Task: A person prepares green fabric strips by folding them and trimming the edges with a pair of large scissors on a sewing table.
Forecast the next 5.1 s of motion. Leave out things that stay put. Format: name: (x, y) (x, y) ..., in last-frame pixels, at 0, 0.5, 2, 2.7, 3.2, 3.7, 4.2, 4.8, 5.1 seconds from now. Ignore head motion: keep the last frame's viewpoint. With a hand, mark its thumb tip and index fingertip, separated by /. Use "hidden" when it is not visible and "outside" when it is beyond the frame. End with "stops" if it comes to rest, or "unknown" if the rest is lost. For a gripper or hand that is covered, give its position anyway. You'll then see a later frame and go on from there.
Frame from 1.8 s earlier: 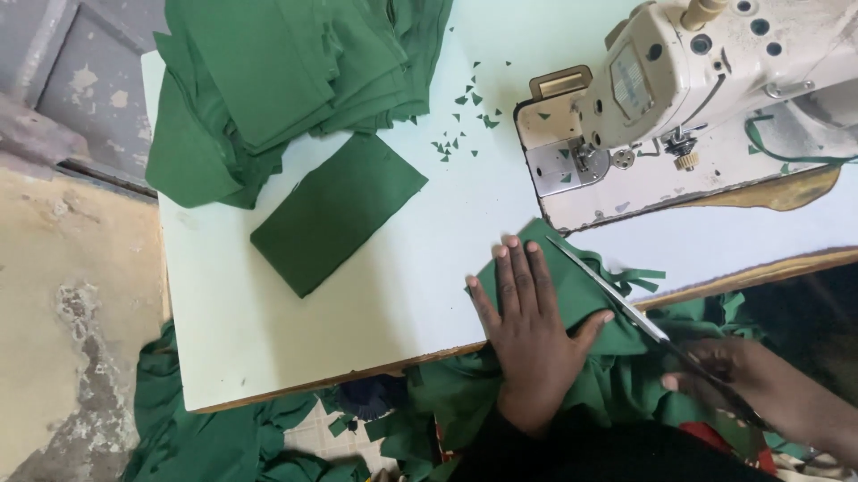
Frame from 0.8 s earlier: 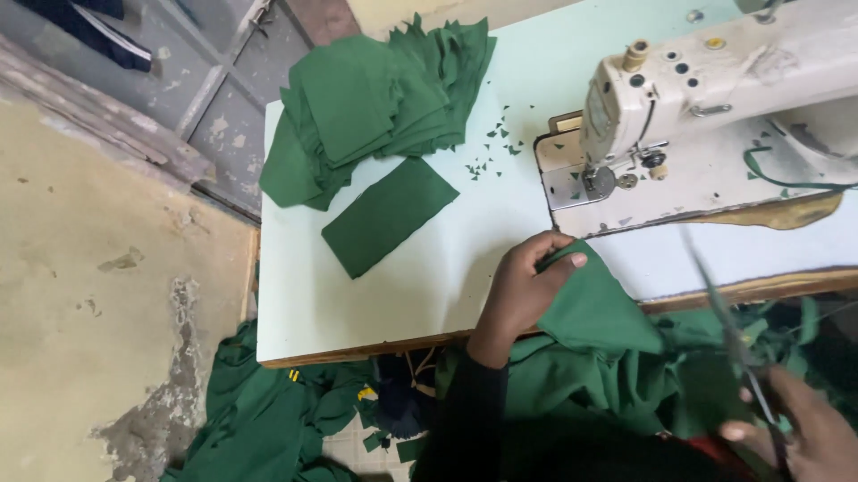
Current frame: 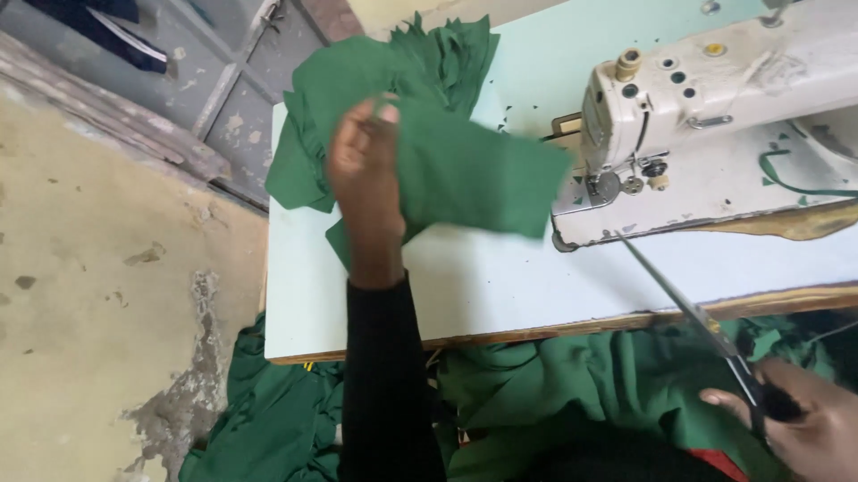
large black-handled scissors: (717, 335) (768, 267) (737, 197) stops
green fabric strip: (472, 171) (346, 99) stops
green fabric strip: hidden hidden (652, 272) (615, 282) (678, 316) (463, 249) (457, 264) (445, 260) (452, 253)
left hand: (389, 111)/(381, 100) (480, 254)/(492, 252) (430, 286)/(425, 294) (612, 351)/(631, 314) (540, 286)/(552, 279) (362, 299)/(354, 284) (380, 330)/(391, 316) (370, 318)/(375, 301) (431, 263)/(437, 248)
right hand: (712, 401)/(776, 419) (772, 323)/(818, 329) outside (633, 341)/(649, 300) (798, 331)/(794, 307) (558, 224)/(544, 219) (542, 254)/(513, 248) (532, 266)/(517, 244) (691, 259)/(681, 235)

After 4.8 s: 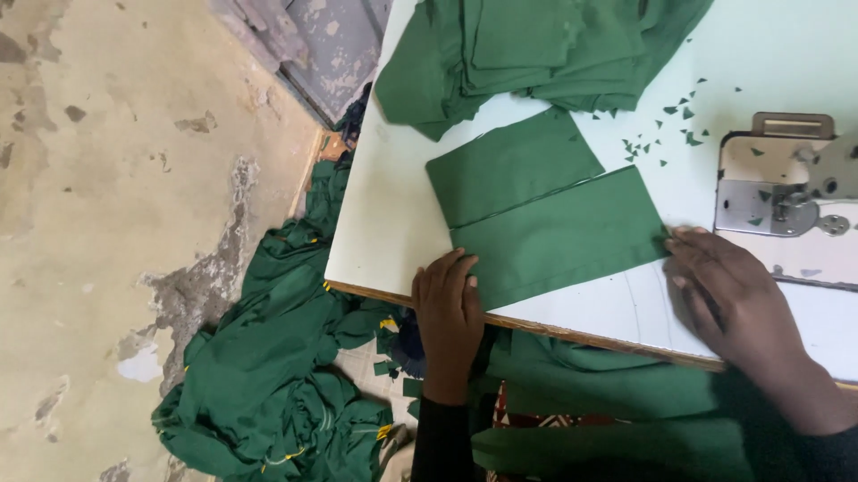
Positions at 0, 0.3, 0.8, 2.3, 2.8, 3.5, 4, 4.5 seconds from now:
large black-handled scissors: outside outside outside outside (819, 399) outside outside outside
green fabric strip: (560, 238) (572, 232) (646, 297) (660, 288) (696, 317) (718, 277) (541, 32) (541, 32)
left hand: (467, 278)/(475, 261) (559, 240)/(569, 225) (733, 316)/(721, 270) (705, 289)/(708, 288) (679, 255)/(667, 251) (749, 162)/(747, 161) (578, 185)/(574, 172) outside/(756, 446)
right hand: (685, 281)/(676, 251) outside outside outside outside/(825, 463) (820, 472)/outside outside outside

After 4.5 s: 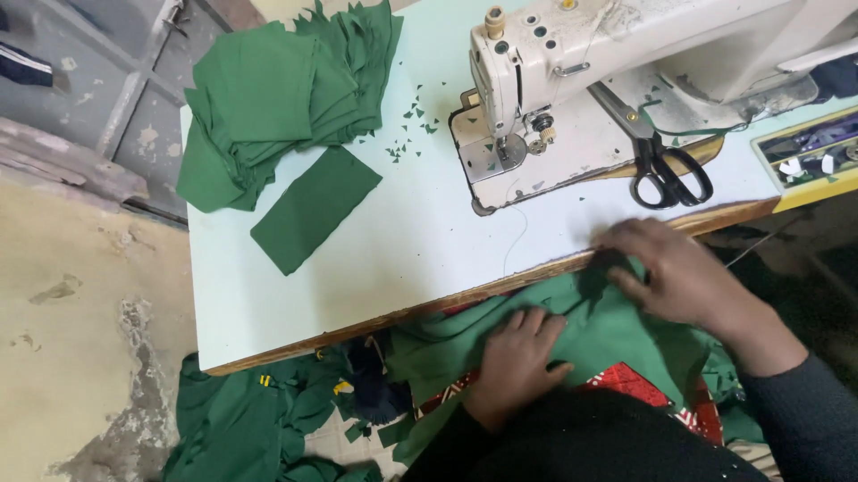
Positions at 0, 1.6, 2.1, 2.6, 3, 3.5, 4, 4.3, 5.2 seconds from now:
large black-handled scissors: (639, 131) (639, 131) (639, 131) (639, 131) (639, 131) hidden hidden hidden (661, 169)
green fabric strip: (590, 328) (443, 348) (460, 306) (515, 320) (437, 285) (369, 252) (365, 245) (360, 246) (445, 269)
left hand: (567, 371)/(560, 326) (313, 343)/(321, 341) (458, 335)/(459, 331) (429, 314)/(441, 304) (325, 303)/(309, 300) (317, 343)/(331, 326) (322, 311)/(305, 284) (314, 317)/(297, 285) (490, 252)/(469, 223)

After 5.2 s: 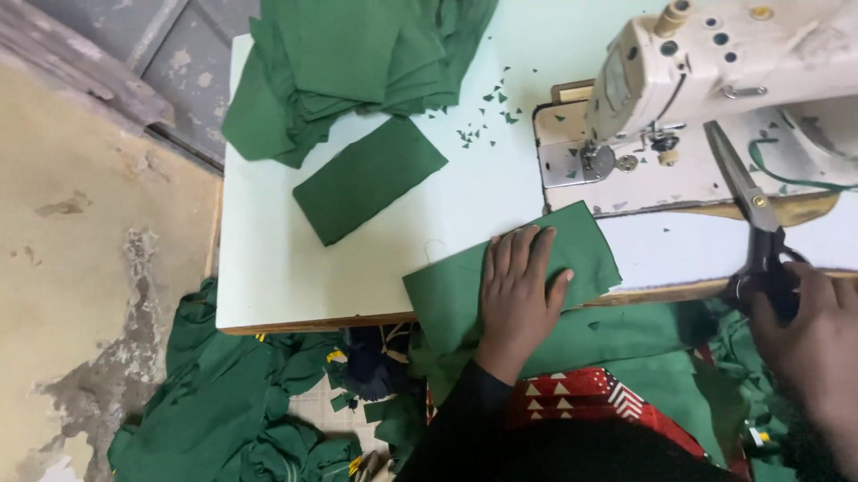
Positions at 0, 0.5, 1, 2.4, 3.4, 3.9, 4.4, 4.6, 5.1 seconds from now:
large black-handled scissors: (760, 212) (645, 373) (632, 351) (651, 344) (639, 356) (608, 320) (828, 368) (727, 371) (658, 338)
green fabric strip: (509, 274) (512, 281) (511, 273) (525, 243) (533, 278) (532, 281) (531, 290) (559, 290) (568, 325)
left hand: (564, 267)/(547, 230) (563, 262)/(552, 233) (566, 260)/(553, 238) (537, 223)/(490, 175) (540, 260)/(517, 218) (546, 269)/(523, 224) (528, 231)/(504, 216) (559, 240)/(551, 236) (596, 283)/(590, 291)
right hand: (758, 298)/(788, 265) (679, 439)/(649, 411) (642, 399)/(630, 387) (659, 393)/(655, 393) (627, 393)/(635, 377) (599, 349)/(605, 338) (819, 395)/(793, 406) (699, 426)/(722, 403) (665, 399)/(692, 376)

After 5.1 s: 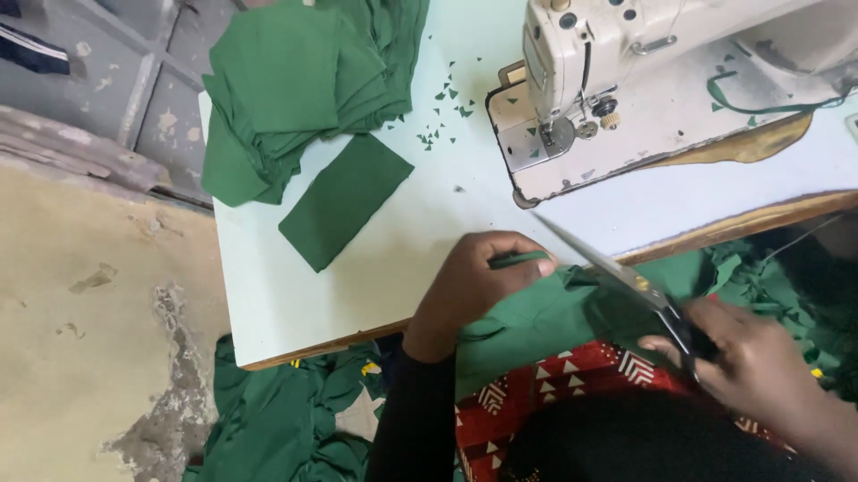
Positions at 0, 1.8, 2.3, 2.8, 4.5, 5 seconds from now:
large black-handled scissors: (650, 295) (703, 106) stops
green fabric strip: (536, 301) (288, 79) stops
green fabric strip: hidden (676, 292) (694, 330) (557, 216) (599, 271) (563, 294)
left hand: (546, 257)/(547, 265) (443, 379)/(463, 354) (533, 334)/(553, 311) (407, 264)/(405, 271) (431, 321)/(432, 282) (433, 322)/(440, 299)

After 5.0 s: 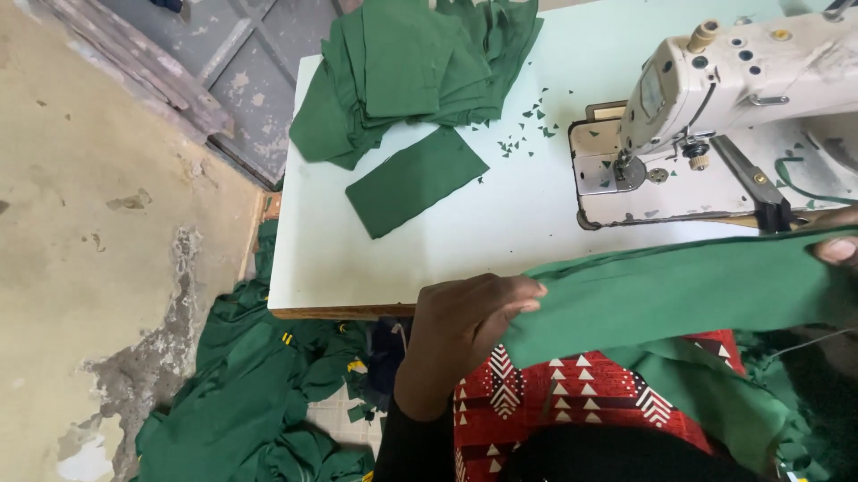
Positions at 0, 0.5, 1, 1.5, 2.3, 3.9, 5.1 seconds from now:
large black-handled scissors: (764, 187) (764, 187) (764, 187) (764, 187) hidden (779, 195) (650, 326)
green fabric strip: (677, 295) (696, 297) (730, 339) (698, 331) (476, 238) (473, 235) (546, 261)
left hand: (531, 297)/(545, 277) (552, 332)/(558, 343) (752, 416)/(695, 247) (585, 338)/(578, 327) (402, 320)/(424, 314) (515, 216)/(499, 192) (593, 251)/(577, 226)

